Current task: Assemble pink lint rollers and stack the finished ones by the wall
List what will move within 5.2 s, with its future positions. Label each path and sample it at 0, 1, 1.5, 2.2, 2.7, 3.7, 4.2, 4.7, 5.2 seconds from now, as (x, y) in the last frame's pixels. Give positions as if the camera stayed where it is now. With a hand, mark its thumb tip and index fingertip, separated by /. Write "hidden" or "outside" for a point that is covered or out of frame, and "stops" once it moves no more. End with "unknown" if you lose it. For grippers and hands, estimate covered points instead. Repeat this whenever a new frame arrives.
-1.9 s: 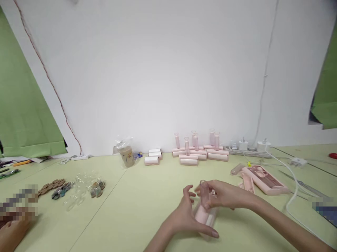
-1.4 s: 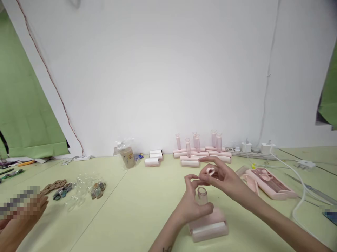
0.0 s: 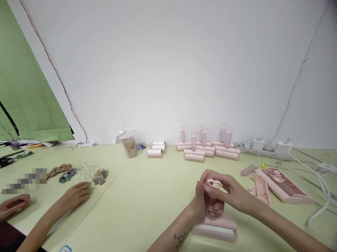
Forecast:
pink lint roller with clear handle: (215, 227) (216, 226) (210, 218) (216, 156) (219, 157) stops
pink handle cap with loop: (214, 184) (213, 182) (213, 178) (219, 136) stops
white adhesive roll: (154, 152) (154, 152) (154, 152) (154, 152) (157, 154) (233, 210) (245, 223) (238, 210) (237, 208)
translucent pink roller cover: (154, 155) (154, 155) (154, 155) (154, 155) (158, 158) (218, 198) (218, 193) (185, 183) (184, 182)
round pink roll end plug: hidden hidden hidden hidden hidden hidden (228, 206) (239, 217) (236, 209)
left hand: (194, 180)/(215, 200) (215, 188)/(215, 199) (191, 170)/(209, 184) (162, 160)/(146, 154) (155, 156)/(149, 152) (223, 178)/(207, 181) (211, 166)/(203, 178) (179, 183)/(169, 173) (244, 227)/(237, 198)
right hand: (204, 184)/(205, 191) (200, 187)/(192, 181) (212, 185)/(208, 182) (218, 142)/(220, 138) (214, 186)/(212, 177) (221, 181)/(207, 189) (215, 185)/(209, 192) (218, 185)/(210, 186) (220, 182)/(216, 196)

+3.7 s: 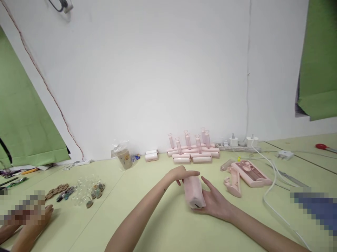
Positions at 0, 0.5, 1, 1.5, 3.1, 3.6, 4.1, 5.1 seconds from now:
white adhesive roll: (194, 193) (203, 202) (201, 194) (195, 191) (192, 215) (185, 208) (176, 199) (180, 193)
translucent pink roller cover: (193, 190) (193, 186) (173, 185) stops
round pink roll end plug: hidden (208, 199) (217, 206) (211, 199) (203, 192) (204, 192) (204, 180) hidden
left hand: (200, 174)/(190, 180) (190, 165)/(186, 177) (168, 186)/(160, 179) (217, 212)/(211, 189) (199, 203)/(202, 211) unknown
right hand: (201, 178)/(190, 186) (197, 182)/(193, 189) (199, 182)/(194, 184) (199, 178)/(196, 191) (200, 184)/(197, 186) (199, 186)/(196, 187) (199, 173)/(196, 177) (204, 185)/(204, 182)

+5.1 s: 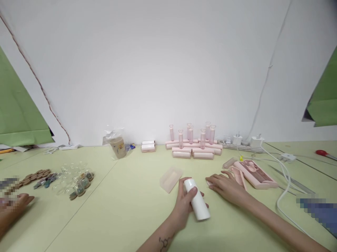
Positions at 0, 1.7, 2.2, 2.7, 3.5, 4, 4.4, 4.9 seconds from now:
white adhesive roll: (197, 200) (175, 183) (185, 190) (191, 202) (193, 198) (197, 205) (202, 220) (213, 238)
pink roller frame: (238, 176) hidden hidden (202, 201) (203, 191) (208, 216) (214, 233) outside
left hand: (196, 185)/(192, 181) (175, 169)/(178, 172) (183, 175)/(185, 176) (185, 181)/(190, 185) (204, 189)/(181, 179) (213, 210)/(198, 184) (219, 250)/(212, 207) outside/(232, 237)

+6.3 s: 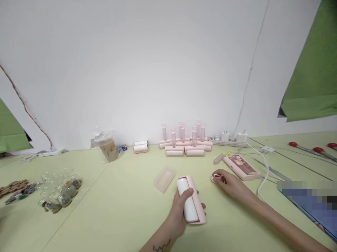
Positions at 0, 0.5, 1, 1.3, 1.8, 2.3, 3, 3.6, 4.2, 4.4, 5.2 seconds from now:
white adhesive roll: (187, 200) (187, 199) (197, 200) (205, 178) (200, 201) (201, 207) (198, 203) (203, 209) (202, 209) (199, 216) (206, 222)
translucent pink roller cover: (165, 179) (165, 179) (165, 179) (166, 178) (207, 211) (205, 213) (198, 207) (203, 212) (202, 213) (200, 223) (206, 226)
pink roller frame: (196, 200) (197, 198) (206, 198) (214, 177) (204, 192) (204, 200) (198, 193) (203, 198) (199, 199) (199, 207) (208, 213)
clear pink handle tube: (219, 159) (219, 159) (219, 159) (219, 159) (219, 159) (219, 159) (201, 167) (211, 178) (205, 190) (207, 190) (207, 196)
pink handle cap with loop: (215, 178) (208, 184) (213, 199) (223, 182) hidden hidden (217, 172) (216, 180) (215, 188) (215, 193) hidden
left hand: (191, 188)/(190, 186) (191, 186)/(190, 188) (199, 194)/(189, 177) (168, 188)/(158, 168) (197, 216)/(194, 193) (196, 217)/(191, 186) (187, 211)/(182, 183) (192, 219)/(190, 186) (199, 226)/(189, 190) outside/(189, 205) outside/(187, 206)
right hand: (211, 175)/(212, 177) (209, 180)/(208, 183) (200, 205)/(195, 200) (209, 179)/(210, 170) (209, 198)/(203, 190) (208, 195)/(204, 194) (208, 160)/(201, 162) (202, 189)/(203, 183) (207, 194)/(209, 192) (204, 197)/(211, 195) (206, 206)/(208, 207)

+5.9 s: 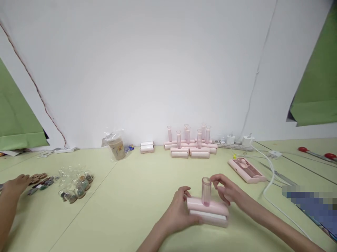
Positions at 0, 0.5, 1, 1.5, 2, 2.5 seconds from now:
pink handle cap with loop: hidden (205, 169) (201, 178) (202, 177) (201, 177) (208, 175)
left hand: (202, 225)/(189, 189) (220, 199)/(212, 179) (211, 201)/(213, 195) (208, 201)/(212, 192) (207, 201)/(215, 204) (208, 204)/(219, 208)
right hand: (214, 185)/(210, 185) (198, 168)/(195, 166) (195, 177)/(189, 168) (195, 177)/(199, 182) (194, 180)/(201, 181) (195, 173)/(191, 183)

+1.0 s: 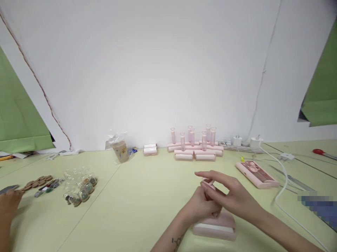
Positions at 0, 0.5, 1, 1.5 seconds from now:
pink handle cap with loop: (209, 183) (209, 183) (209, 183) (216, 181)
left hand: (220, 208)/(222, 201) (217, 208)/(221, 199) (216, 208)/(225, 212) (217, 211)/(229, 217)
right hand: (202, 183)/(195, 172) (202, 182)/(207, 188) (201, 186)/(209, 187) (202, 178)/(198, 189)

